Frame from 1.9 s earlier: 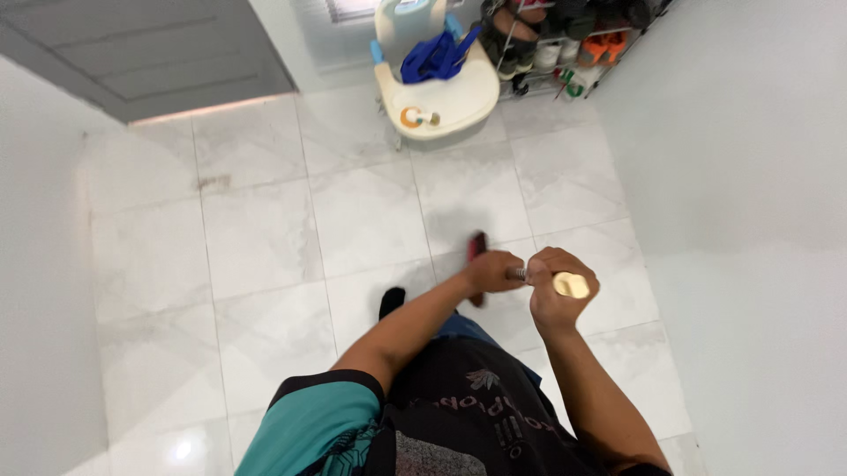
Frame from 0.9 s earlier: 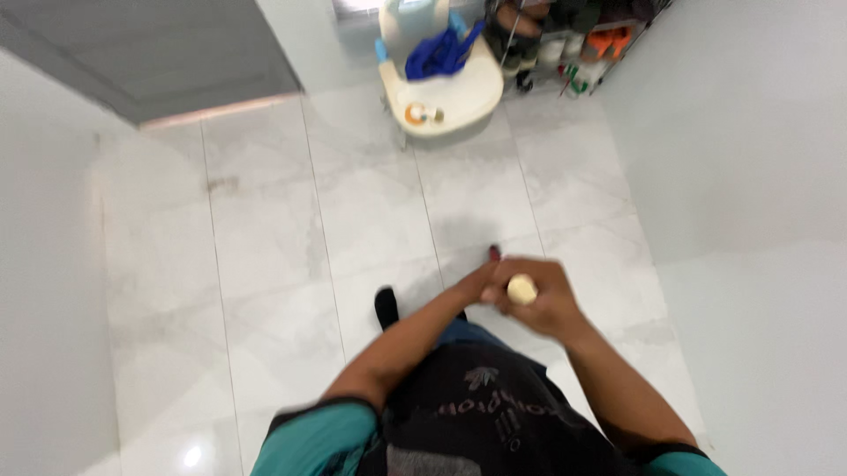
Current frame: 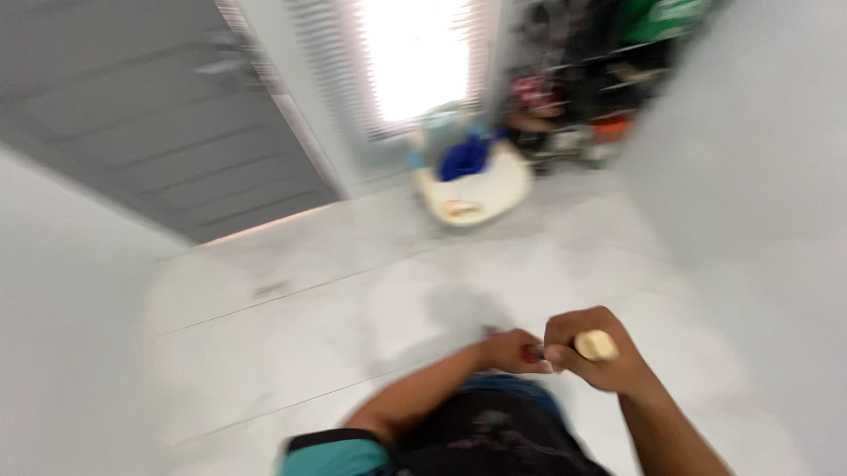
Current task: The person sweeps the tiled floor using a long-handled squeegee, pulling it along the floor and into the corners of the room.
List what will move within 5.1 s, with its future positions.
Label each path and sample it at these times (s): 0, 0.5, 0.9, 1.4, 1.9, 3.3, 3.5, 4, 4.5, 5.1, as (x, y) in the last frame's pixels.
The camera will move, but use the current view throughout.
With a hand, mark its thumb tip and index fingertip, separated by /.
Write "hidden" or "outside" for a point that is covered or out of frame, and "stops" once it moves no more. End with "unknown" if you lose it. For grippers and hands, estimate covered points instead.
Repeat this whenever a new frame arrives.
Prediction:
long-handled floor squeegee with red head: (535, 353) (466, 323) (624, 303) (580, 284) (579, 284) (492, 274) (472, 260) (457, 246) (512, 220) (400, 240)
left hand: (553, 376)/(541, 368) (474, 336)/(458, 332) (620, 322)/(599, 315) (573, 301)/(558, 299) (573, 296)/(558, 291) (510, 296)/(496, 291) (510, 273)/(504, 269) (461, 261)/(450, 260) (525, 247)/(512, 244) (417, 258)/(406, 252)
right hand: (553, 360)/(565, 365) (513, 302)/(507, 316) (760, 296)/(767, 319) (621, 270)/(633, 276) (707, 257)/(691, 268) (566, 260)/(595, 282) (431, 251)/(456, 253) (505, 227)/(512, 242) (532, 201)/(553, 204) (424, 222)/(432, 239)

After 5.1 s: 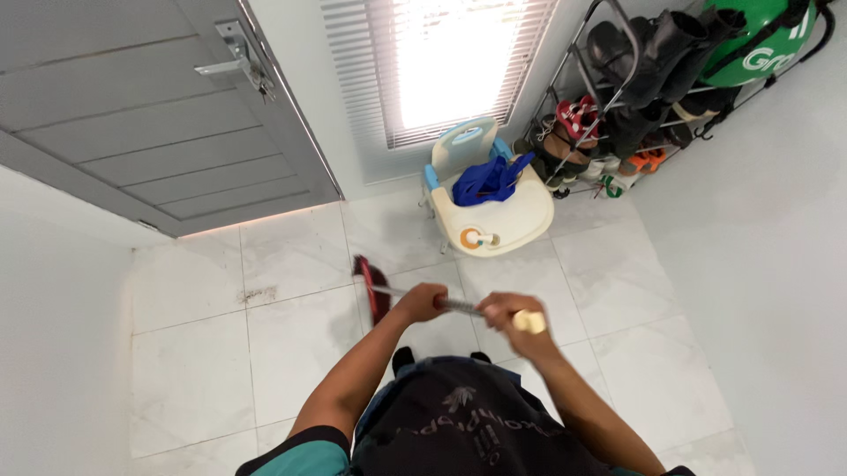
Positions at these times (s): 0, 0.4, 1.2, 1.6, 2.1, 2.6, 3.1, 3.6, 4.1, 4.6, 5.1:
long-handled floor squeegee with red head: (443, 303) (451, 311) (398, 249) (397, 176) (431, 124) (422, 84) (418, 190) (430, 294) (462, 356) (470, 351) (476, 358)
left hand: (453, 310)/(441, 302) (473, 320)/(461, 310) (417, 260)/(403, 257) (419, 186)/(430, 183) (445, 150)/(435, 147) (443, 117)/(439, 109) (435, 211)/(424, 207) (460, 283)/(449, 277) (501, 304)/(486, 314) (499, 301)/(498, 291) (505, 305)/(500, 311)
right hand: (484, 311)/(489, 327) (507, 352)/(534, 368) (471, 227)/(476, 251) (355, 158)/(381, 162) (457, 79)/(469, 87) (394, 54)/(415, 58) (425, 167)/(451, 171) (413, 263)/(431, 262) (488, 346)/(500, 320) (469, 274)/(488, 295) (463, 308)/(494, 313)

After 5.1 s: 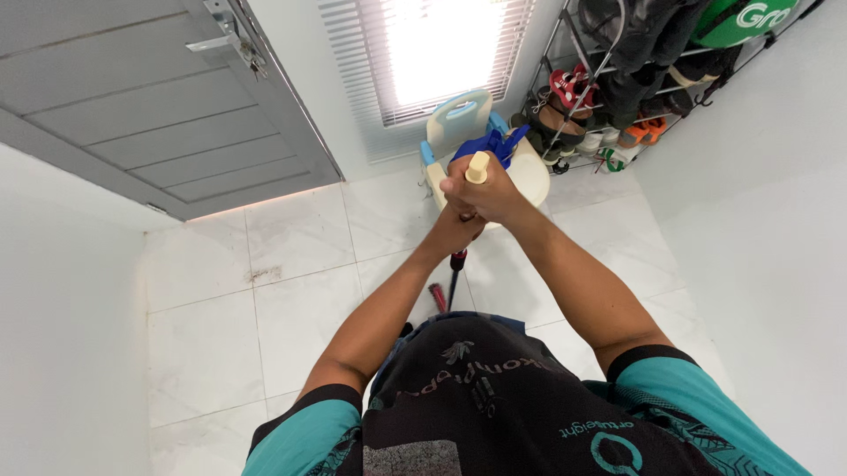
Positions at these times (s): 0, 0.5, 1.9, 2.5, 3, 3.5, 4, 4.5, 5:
long-handled floor squeegee with red head: (459, 255) (451, 259) (446, 258) (453, 253) (585, 276) (607, 279) (611, 275) (596, 287) (483, 271)
left hand: (490, 216)/(485, 223) (493, 227)/(479, 233) (486, 223)/(476, 228) (480, 229)/(478, 222) (594, 302)/(581, 299) (610, 296)/(614, 283) (614, 292)/(593, 288) (589, 303)/(591, 290) (488, 286)/(475, 285)
right hand: (441, 189)/(471, 197) (471, 200)/(472, 198) (429, 183)/(460, 192) (440, 223)/(431, 189) (671, 265)/(673, 268) (609, 296)/(634, 288) (743, 252)/(747, 277) (585, 291)/(605, 290) (545, 252)/(547, 269)

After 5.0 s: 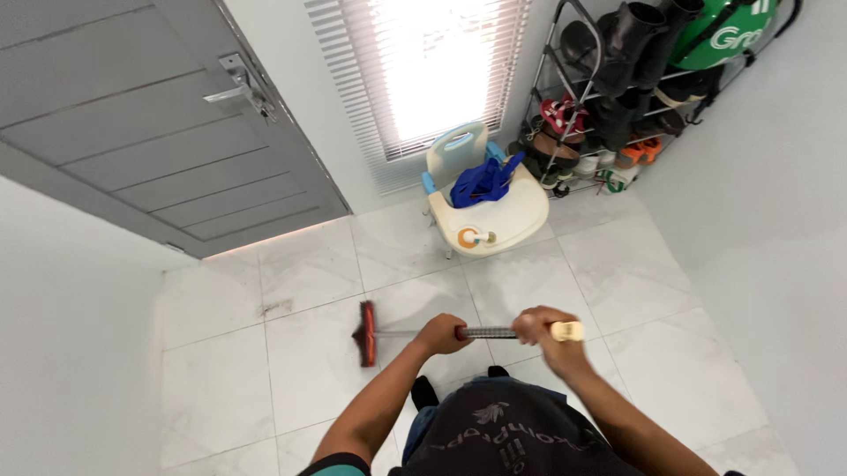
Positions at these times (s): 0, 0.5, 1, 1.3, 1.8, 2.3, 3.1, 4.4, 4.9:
long-handled floor squeegee with red head: (466, 332) (444, 346) (387, 327) (419, 316) (397, 315) (400, 225) (410, 86) (376, 416) (350, 337)
left hand: (474, 342)/(460, 340) (470, 364)/(480, 344) (405, 339)/(392, 334) (445, 327)/(433, 318) (421, 329)/(412, 325) (432, 246)/(426, 237) (434, 115)/(423, 118) (391, 391)/(394, 408) (365, 312)/(359, 311)
right hand: (523, 319)/(525, 338) (392, 361)/(399, 345) (417, 323)/(418, 334) (442, 327)/(465, 347) (384, 310)/(397, 322) (409, 211)/(433, 227) outside/(467, 17) (345, 411)/(358, 394) (351, 361)/(362, 335)

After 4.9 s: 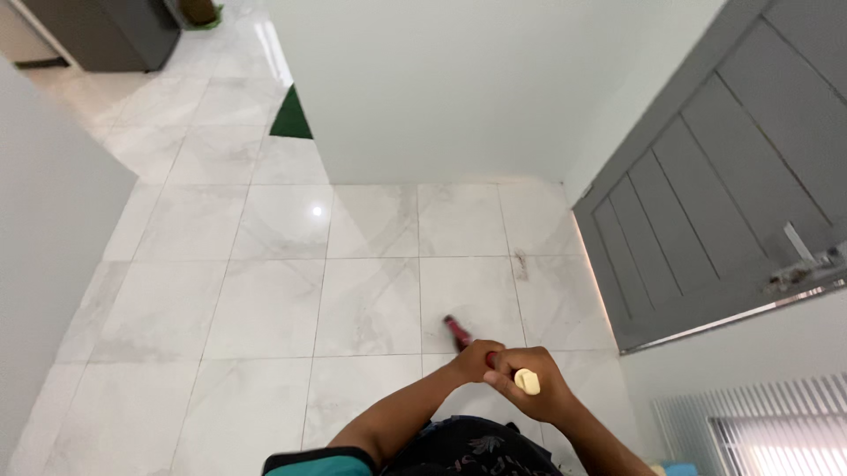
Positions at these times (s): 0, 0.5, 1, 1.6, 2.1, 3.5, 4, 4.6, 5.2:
long-handled floor squeegee with red head: (494, 360) (456, 394) (423, 391) (414, 348) (438, 299) (387, 231) (357, 237) (342, 203) (370, 213)
left hand: (505, 369)/(504, 362) (478, 401)/(457, 398) (442, 394)/(426, 393) (430, 356)/(418, 354) (454, 316)/(445, 309) (416, 257)/(406, 253) (375, 257)/(366, 252) (369, 232)/(354, 230) (392, 238)/(383, 234)
right hand: (491, 373)/(515, 387) (539, 378)/(548, 381) (456, 373)/(464, 390) (473, 328)/(487, 346) (439, 293)/(460, 308) (418, 212)/(431, 214) (376, 209)/(378, 225) (381, 168)/(394, 180) (371, 193)/(389, 205)

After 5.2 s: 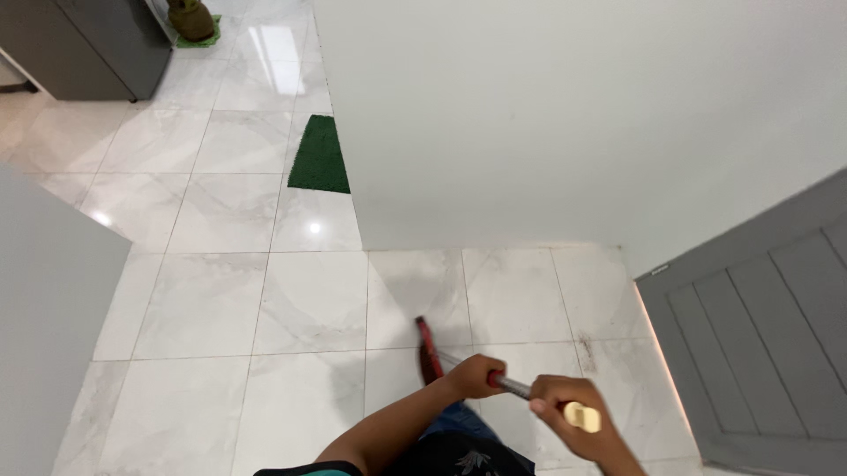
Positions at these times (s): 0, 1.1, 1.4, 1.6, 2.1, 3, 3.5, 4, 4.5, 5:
long-handled floor squeegee with red head: (498, 379) (476, 263) (433, 209) (387, 220) (453, 188) (451, 202) (544, 199) (521, 201) (494, 179) (474, 195)
left hand: (509, 390)/(495, 380) (482, 280)/(480, 275) (439, 246)/(429, 235) (388, 248)/(379, 238) (457, 219)/(453, 207) (450, 229)/(441, 218) (530, 239)/(529, 229) (502, 239)/(504, 232) (476, 222)/(468, 208) (463, 226)/(469, 224)
right hand: (531, 402)/(554, 421) (464, 272)/(483, 283) (484, 203)/(485, 227) (434, 206)/(428, 215) (461, 181)/(460, 185) (491, 193)/(485, 200) (592, 182)/(585, 210) (540, 161)/(540, 184) (552, 157)/(540, 186) (478, 167)/(485, 193)

